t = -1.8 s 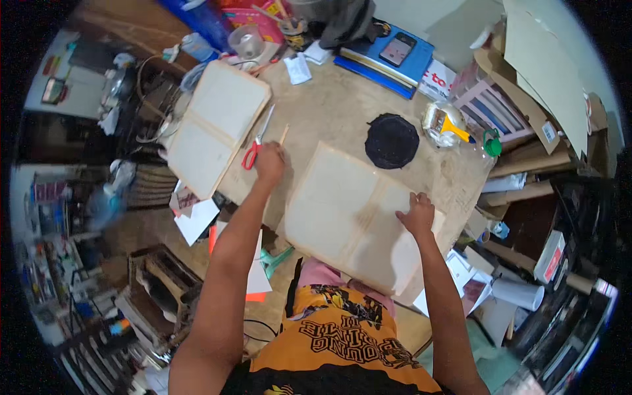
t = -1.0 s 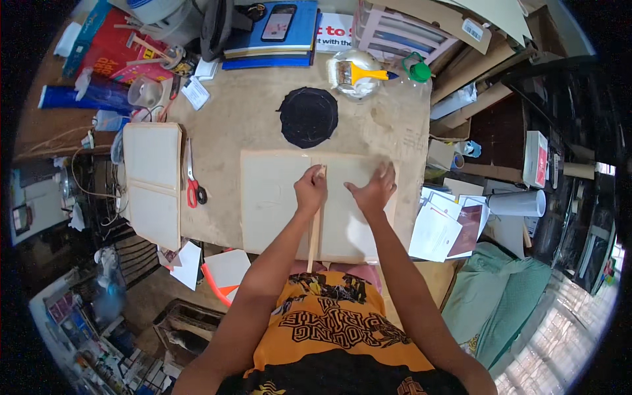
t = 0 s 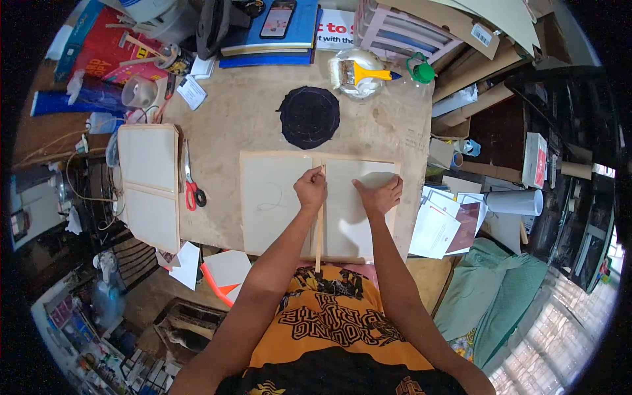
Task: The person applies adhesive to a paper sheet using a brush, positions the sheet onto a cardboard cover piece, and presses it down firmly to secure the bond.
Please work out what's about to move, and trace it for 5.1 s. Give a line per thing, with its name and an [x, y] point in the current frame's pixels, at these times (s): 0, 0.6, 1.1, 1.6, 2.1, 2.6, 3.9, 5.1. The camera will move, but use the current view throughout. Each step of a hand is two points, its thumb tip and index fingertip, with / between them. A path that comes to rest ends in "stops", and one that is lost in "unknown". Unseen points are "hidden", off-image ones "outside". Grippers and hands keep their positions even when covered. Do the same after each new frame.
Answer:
thin wooden stick: [320, 220] [320, 220] [321, 219] [317, 225] [316, 293] [312, 299] [315, 293] [228, 213]
left hand: [320, 174]/[321, 169] [320, 173]/[321, 168] [321, 172]/[320, 167] [315, 173]/[315, 167] [313, 256]/[312, 248] [312, 249]/[312, 242] [314, 243]/[313, 237] [229, 208]/[224, 197]
right hand: [357, 183]/[398, 176] [358, 183]/[398, 176] [357, 182]/[394, 170] [343, 182]/[333, 161] [336, 250]/[336, 224] [354, 243]/[388, 225] [352, 237]/[386, 228] [337, 204]/[341, 180]

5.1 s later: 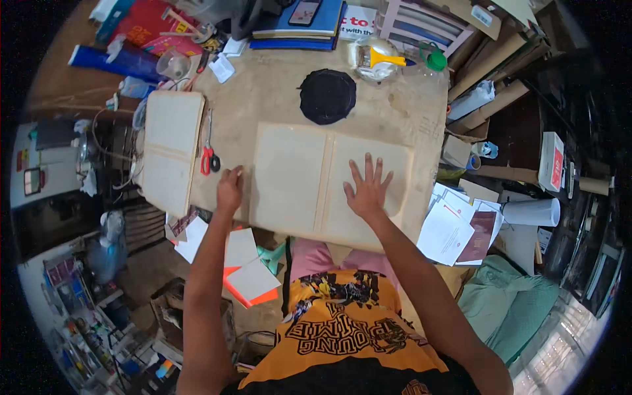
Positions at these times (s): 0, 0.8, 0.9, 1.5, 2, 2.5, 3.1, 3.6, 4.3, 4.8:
orange cover with cardboard lining: [327, 184] [327, 184] [327, 184] [327, 184] [335, 183] [322, 213] [332, 165] stops
round black cloth pad: [328, 97] [328, 97] [328, 97] [328, 97] [328, 97] [328, 97] [328, 97] [324, 74] [308, 133] [316, 193]
left hand: [242, 177]/[240, 166] [316, 216]/[317, 183] [308, 226]/[306, 192] [300, 230]/[294, 196] [277, 222]/[280, 203] [228, 240]/[229, 234] [298, 88]/[292, 85] [323, 71]/[315, 62] [288, 125]/[281, 127] [331, 187]/[323, 188]
right hand: [349, 185]/[355, 161] [349, 201]/[359, 177] [351, 210]/[365, 189] [353, 218]/[364, 193] [380, 243]/[377, 225] [406, 264]/[402, 254] [409, 186]/[453, 142] unknown

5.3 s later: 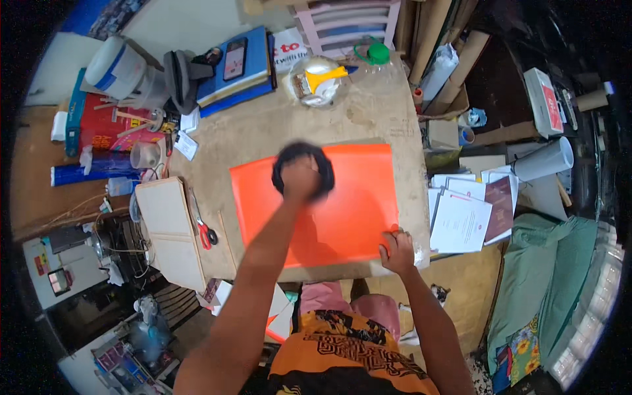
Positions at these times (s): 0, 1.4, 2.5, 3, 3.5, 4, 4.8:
round black cloth pad: [303, 173] [273, 173] [341, 239] [368, 243] [356, 246] [363, 242] [360, 172]
left hand: [317, 165]/[311, 173] [283, 164]/[279, 173] [358, 234]/[350, 232] [378, 236]/[372, 234] [365, 254]/[361, 251] [370, 254]/[368, 251] [374, 168]/[367, 170]
right hand: [382, 249]/[385, 236] [384, 246]/[389, 233] [391, 251]/[392, 238] [394, 252]/[397, 243] [397, 250]/[398, 240] [391, 251]/[397, 235] [395, 249]/[403, 234]

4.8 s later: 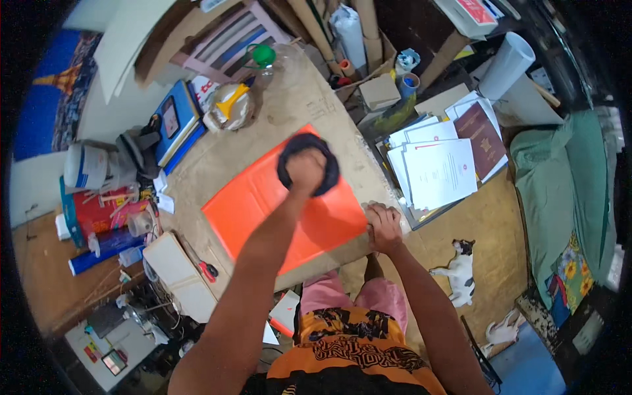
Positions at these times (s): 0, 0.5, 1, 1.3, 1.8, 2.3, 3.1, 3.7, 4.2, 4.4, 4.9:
round black cloth pad: [308, 166] [305, 182] [265, 162] [302, 225] [294, 163] [320, 158] [254, 240] [269, 265] [250, 252] [284, 270] [301, 275]
left hand: [322, 157]/[317, 161] [319, 174]/[314, 176] [277, 150]/[274, 157] [312, 213]/[307, 216] [313, 169]/[310, 169] [335, 153]/[330, 153] [257, 226]/[257, 233] [274, 253]/[272, 258] [256, 242]/[255, 248] [298, 266]/[295, 269] [309, 270]/[307, 272]
right hand: [370, 226]/[371, 208] [364, 216]/[361, 198] [321, 204]/[322, 181] [322, 197]/[322, 176] [333, 198]/[337, 176] [326, 202]/[335, 179] [322, 205]/[311, 185] stops

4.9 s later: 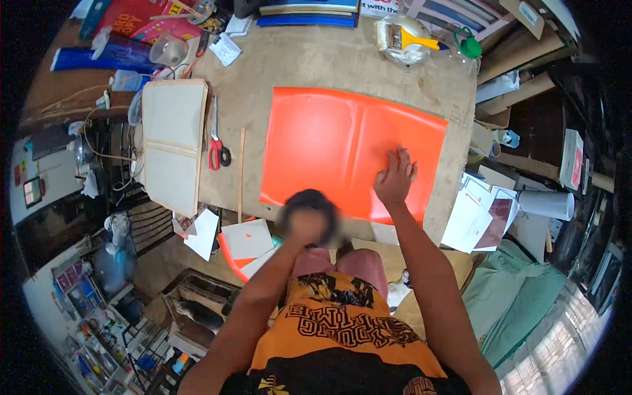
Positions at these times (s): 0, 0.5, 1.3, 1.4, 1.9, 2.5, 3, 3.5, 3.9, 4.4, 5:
round black cloth pad: [309, 219] [326, 219] [336, 170] [328, 198] [352, 116] [276, 108] [275, 113] [270, 164] [279, 128] [263, 208] [389, 230]
left hand: [321, 220]/[316, 220] [344, 217]/[334, 221] [357, 158]/[345, 166] [351, 187]/[340, 192] [376, 108]/[364, 116] [292, 93]/[284, 106] [290, 99]/[282, 111] [286, 145]/[279, 155] [293, 111]/[286, 122] [277, 198]/[271, 205] [411, 234]/[407, 231]

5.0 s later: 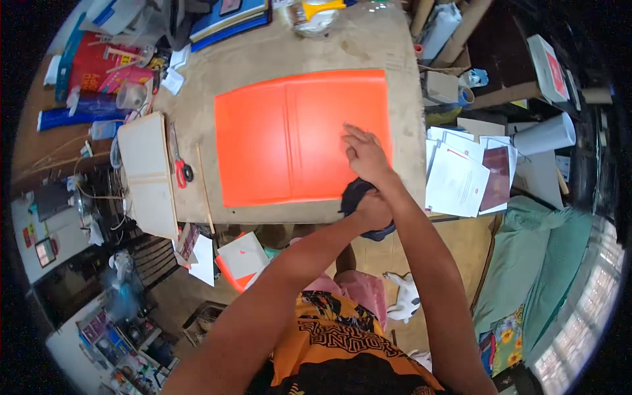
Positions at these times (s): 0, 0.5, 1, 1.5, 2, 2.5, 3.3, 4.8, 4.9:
round black cloth pad: [368, 209] [349, 201] [350, 110] [356, 115] [317, 189] [351, 184] [340, 89] [292, 98] [317, 96]
left hand: [393, 208]/[389, 206] [371, 204]/[362, 204] [368, 101]/[356, 106] [376, 109]/[363, 115] [335, 198]/[326, 196] [367, 194]/[359, 195] [360, 84]/[351, 89] [312, 91]/[301, 98] [334, 90]/[323, 97]
right hand: [352, 150]/[345, 136] [393, 191]/[396, 174] [383, 194]/[390, 179] [386, 192]/[395, 175] [388, 192]/[397, 174] [386, 191]/[396, 175] [366, 153]/[381, 135] [345, 135]/[359, 116] [345, 137]/[359, 119]

